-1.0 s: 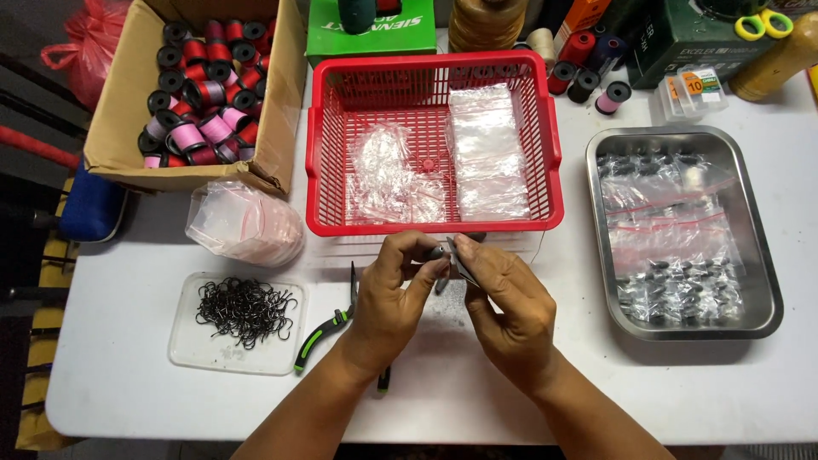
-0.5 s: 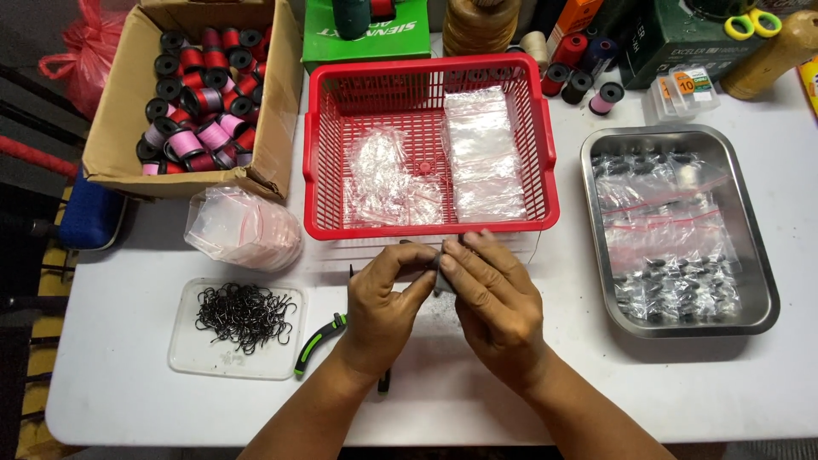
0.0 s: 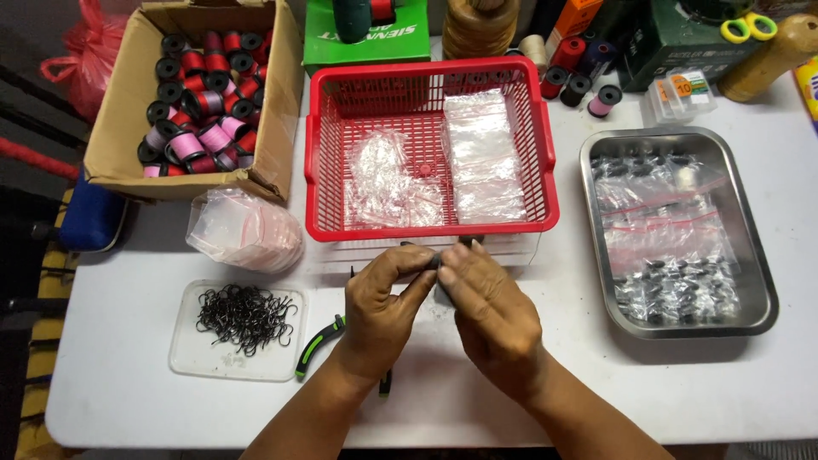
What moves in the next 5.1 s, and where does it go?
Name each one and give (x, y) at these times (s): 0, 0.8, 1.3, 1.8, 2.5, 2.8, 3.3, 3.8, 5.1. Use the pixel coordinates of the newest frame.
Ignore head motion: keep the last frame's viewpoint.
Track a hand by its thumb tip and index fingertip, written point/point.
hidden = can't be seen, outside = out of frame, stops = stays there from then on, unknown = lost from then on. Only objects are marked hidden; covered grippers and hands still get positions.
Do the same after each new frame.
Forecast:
gray sandpaper piece: (444, 289) (441, 305) (444, 302) (448, 300) (450, 281) (460, 272) (457, 280) (456, 285) (466, 290)
dark oval lead sinker: (435, 262) (435, 270) (436, 271) (439, 272) (437, 274) (442, 277) (443, 278) (442, 276) (445, 285)
left hand: (435, 272)/(428, 258) (439, 280)/(434, 267) (441, 285)/(433, 271) (443, 286)/(435, 272) (441, 287)/(435, 272) (446, 289)/(437, 272) (450, 294)/(441, 272) (442, 289)/(446, 270) (433, 280)/(456, 287)
right hand: (446, 296)/(443, 273) (447, 304)/(438, 286) (453, 303)/(442, 283) (450, 302)/(446, 282) (459, 296)/(449, 275) (477, 277)/(464, 253) (469, 290)/(460, 263) (465, 288)/(461, 271) (488, 301)/(471, 272)

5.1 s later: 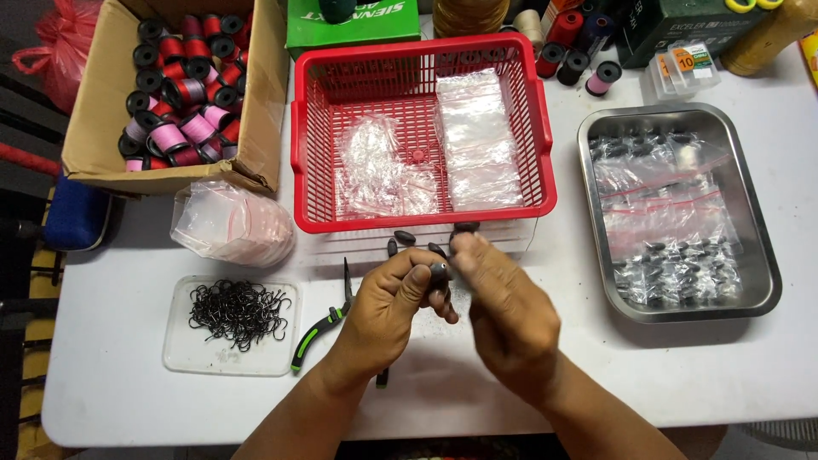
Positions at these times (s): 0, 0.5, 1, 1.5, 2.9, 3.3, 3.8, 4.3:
gray sandpaper piece: (460, 279) (617, 208) (622, 211) (640, 205) (434, 289) (442, 274) (440, 282) (445, 276)
dark oval lead sinker: (438, 273) (431, 265) (423, 269) (422, 263) hidden hidden hidden hidden
left hand: (426, 269)/(450, 275) (421, 262)/(445, 251) (417, 257)/(435, 251) (419, 257)/(434, 242) (441, 267)/(429, 258) (442, 270)/(431, 260) (447, 271)/(447, 258) (445, 272)/(455, 257)
right hand: (483, 289)/(465, 260) (630, 224)/(634, 181) (634, 216)/(637, 182) (638, 214)/(652, 176) (451, 287)/(424, 273) (460, 276)/(436, 258) (456, 281)/(430, 266) (462, 283)/(447, 257)

